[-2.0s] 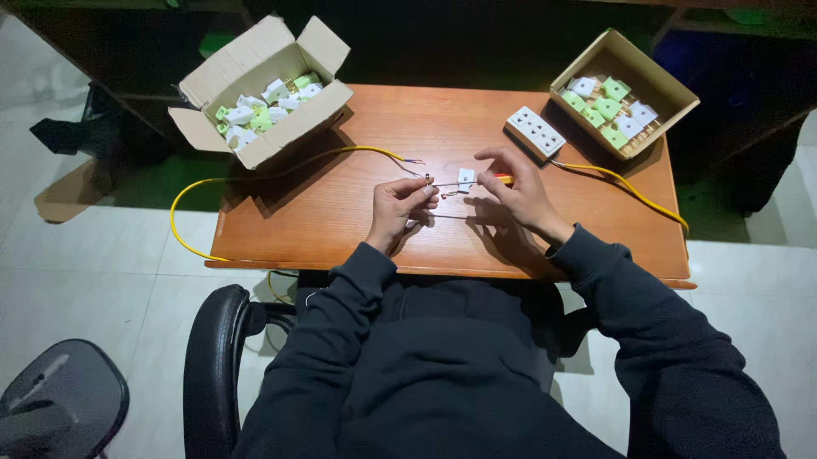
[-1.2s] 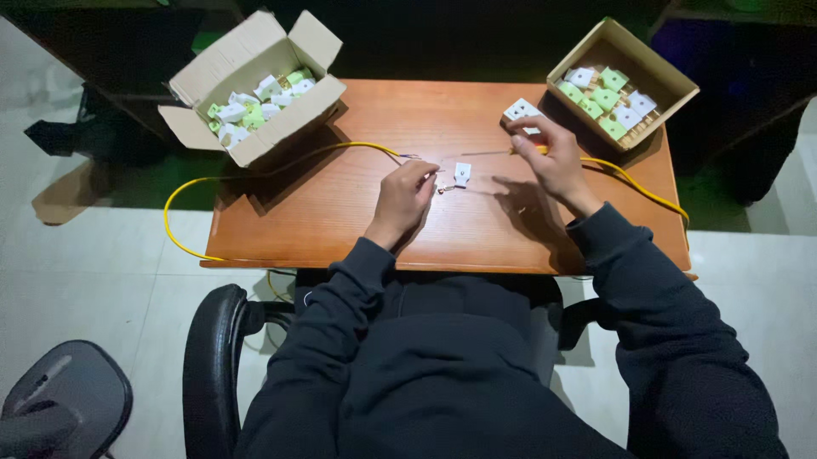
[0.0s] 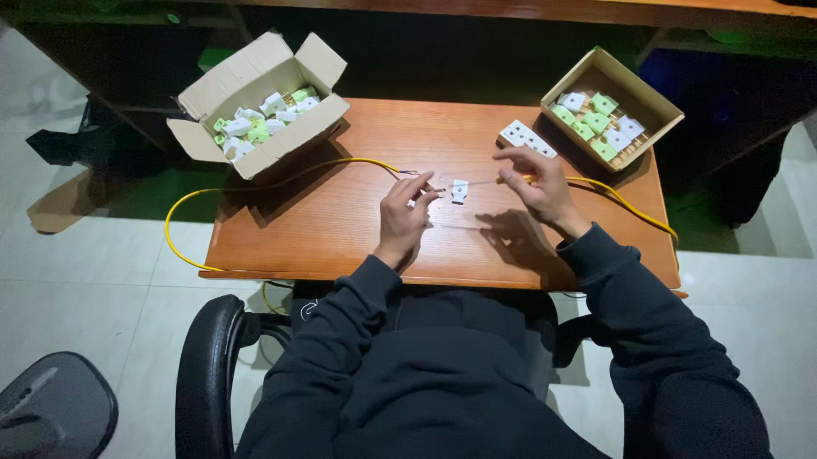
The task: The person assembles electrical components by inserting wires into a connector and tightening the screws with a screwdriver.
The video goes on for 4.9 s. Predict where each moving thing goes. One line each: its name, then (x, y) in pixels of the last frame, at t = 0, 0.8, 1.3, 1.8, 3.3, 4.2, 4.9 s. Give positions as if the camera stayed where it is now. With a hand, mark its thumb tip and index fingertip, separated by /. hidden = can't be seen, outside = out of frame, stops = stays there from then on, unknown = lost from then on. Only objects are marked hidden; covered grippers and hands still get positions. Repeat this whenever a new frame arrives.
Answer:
yellow-handled screwdriver: (503, 181) (478, 195) (477, 201) stops
left hand: (437, 191)/(434, 177) (428, 193)/(422, 190) (429, 194)/(424, 192) (430, 196)/(424, 191) (429, 198)/(424, 196) stops
right hand: (493, 171)/(486, 155) (468, 190)/(464, 188) (467, 198)/(465, 199) (469, 188)/(467, 190) (466, 201)/(461, 191) (466, 202)/(465, 184) (468, 200)/(463, 183)

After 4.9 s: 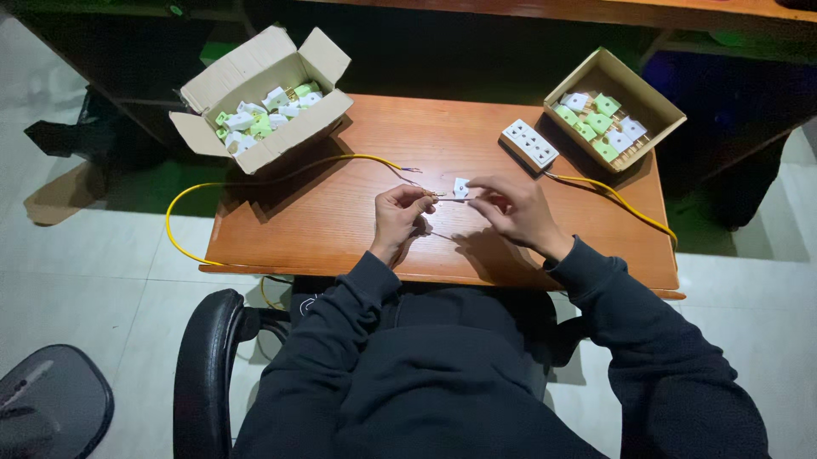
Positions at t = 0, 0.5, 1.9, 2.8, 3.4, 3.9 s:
yellow-handled screwdriver: (483, 200) (522, 169) (488, 175) stops
yellow electrical cable: (212, 184) (212, 184) (212, 184) (221, 182) (228, 183) (229, 183)
left hand: (436, 198)/(431, 195) (429, 190)/(422, 187) (422, 205)/(414, 188) (418, 192)/(419, 195) (440, 204)/(443, 202) (447, 208)/(443, 205)
right hand: (471, 197)/(466, 180) (506, 171)/(493, 162) (476, 198)/(474, 197) (467, 210)/(465, 202) (461, 201)/(457, 202) (458, 204)/(450, 204)

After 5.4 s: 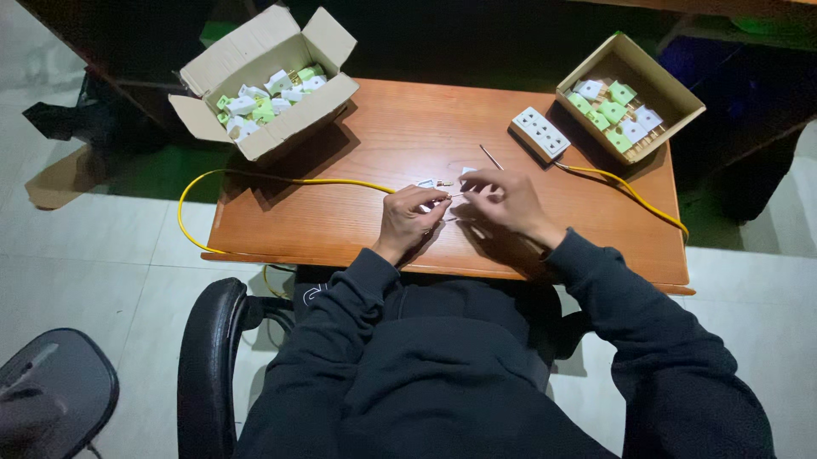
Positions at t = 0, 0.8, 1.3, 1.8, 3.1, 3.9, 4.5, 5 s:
yellow-handled screwdriver: (498, 164) (498, 164) (498, 164) (498, 164) (503, 171) (466, 193) stops
brass plug pin: (454, 195) (452, 201) (450, 199) (452, 197) (452, 217) stops
left hand: (448, 201)/(450, 196) (450, 204)/(452, 201) (448, 201)/(450, 200) (448, 199)/(449, 198) (446, 218)/(445, 214) stops
right hand: (465, 197)/(459, 183) (455, 201)/(449, 199) (459, 199)/(451, 197) (462, 199)/(452, 194) (507, 194)/(510, 172) (465, 190)/(479, 189) (458, 190)/(471, 191) (460, 193)/(472, 192)

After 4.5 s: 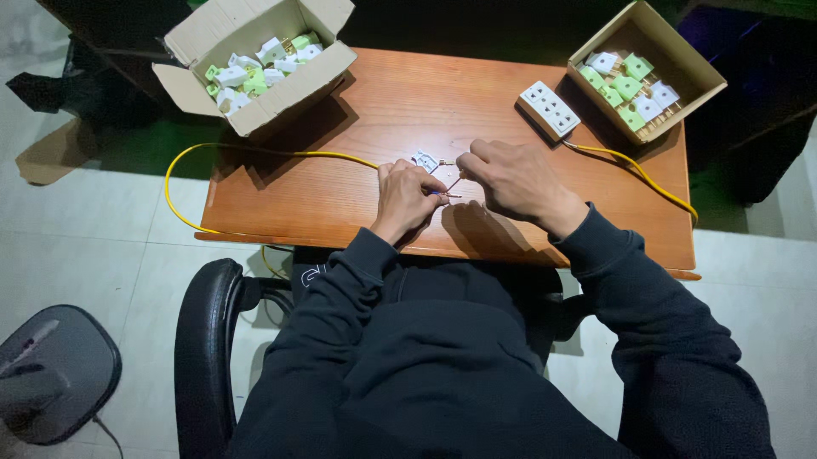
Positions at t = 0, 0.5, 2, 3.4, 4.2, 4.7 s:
right hand: (461, 171)/(475, 171) (463, 173)/(476, 173) (456, 174)/(466, 153) (458, 161)/(471, 156) (457, 161)/(476, 151) (455, 162)/(466, 151)

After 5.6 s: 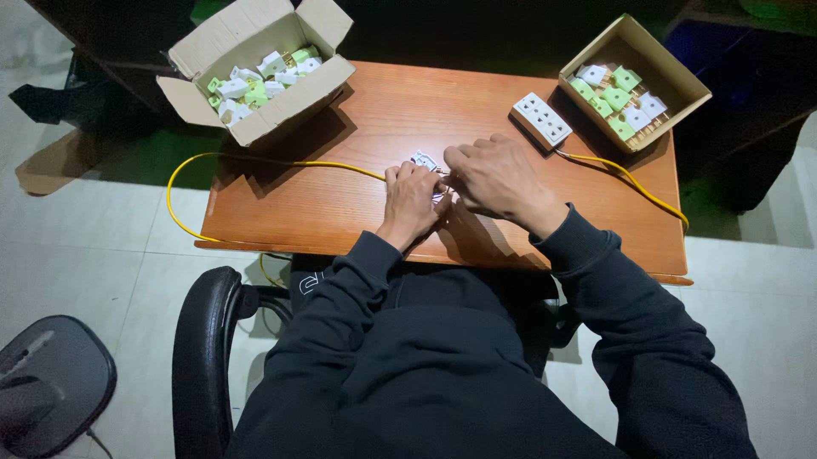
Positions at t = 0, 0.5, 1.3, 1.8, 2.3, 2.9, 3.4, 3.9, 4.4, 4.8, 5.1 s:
yellow-handled screwdriver: (453, 175) (452, 180) hidden hidden hidden (454, 170) (451, 174) (454, 174) (510, 148) (507, 150) (488, 162)
brass plug pin: (448, 194) (448, 195) hidden hidden hidden hidden hidden hidden (436, 217) stops
left hand: (453, 197)/(439, 192) (453, 200)/(442, 191) (454, 201)/(446, 197) (453, 196)/(446, 192) (454, 198)/(446, 192) (455, 193)/(446, 192) (457, 197)/(445, 195) (453, 195)/(442, 192) (441, 222)/(437, 193) (425, 219)/(425, 205) (425, 213)/(425, 211)
right hand: (459, 177)/(465, 170) (449, 179)/(456, 168) (450, 190)/(450, 177) (451, 179)/(459, 170) (447, 186)/(449, 171) (452, 174)/(463, 164) (452, 178)/(462, 168) (459, 178)/(464, 167) (498, 145)/(522, 132) (500, 148)/(515, 135) (486, 165)/(476, 148)

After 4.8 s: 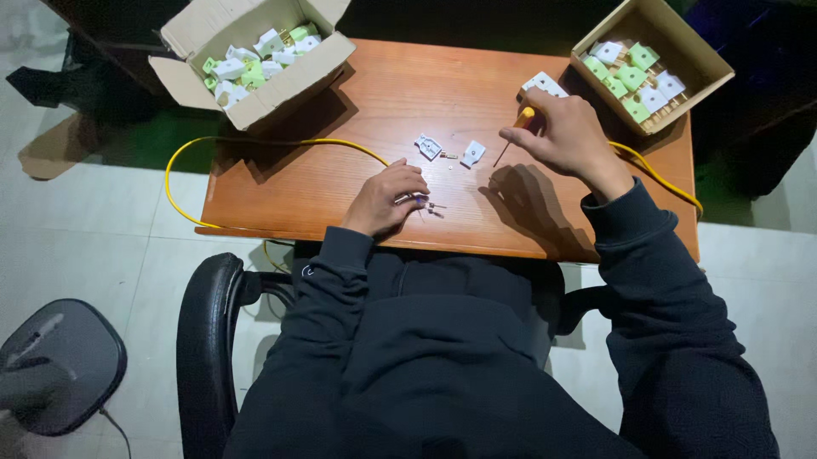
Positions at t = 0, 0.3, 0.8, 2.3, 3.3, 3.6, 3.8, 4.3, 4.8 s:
yellow-handled screwdriver: (514, 135) (495, 147) (513, 162) (492, 168) stops
brass plug pin: (437, 207) (438, 204) (448, 187) (445, 181) hidden hidden hidden hidden hidden
brass plug pin: (449, 157) (449, 157) (449, 157) (450, 168) (449, 174) stops
left hand: (429, 207)/(429, 192) (429, 201)/(429, 199) (440, 185)/(440, 179) (440, 172)/(441, 166) (444, 176)/(443, 166) (442, 177)/(445, 169) stops
right hand: (508, 133)/(524, 119) (493, 151)/(482, 133) (460, 167)/(455, 152) (468, 178)/(457, 167) (471, 183)/(452, 172) (463, 178)/(450, 170) (465, 179)/(450, 168) stops

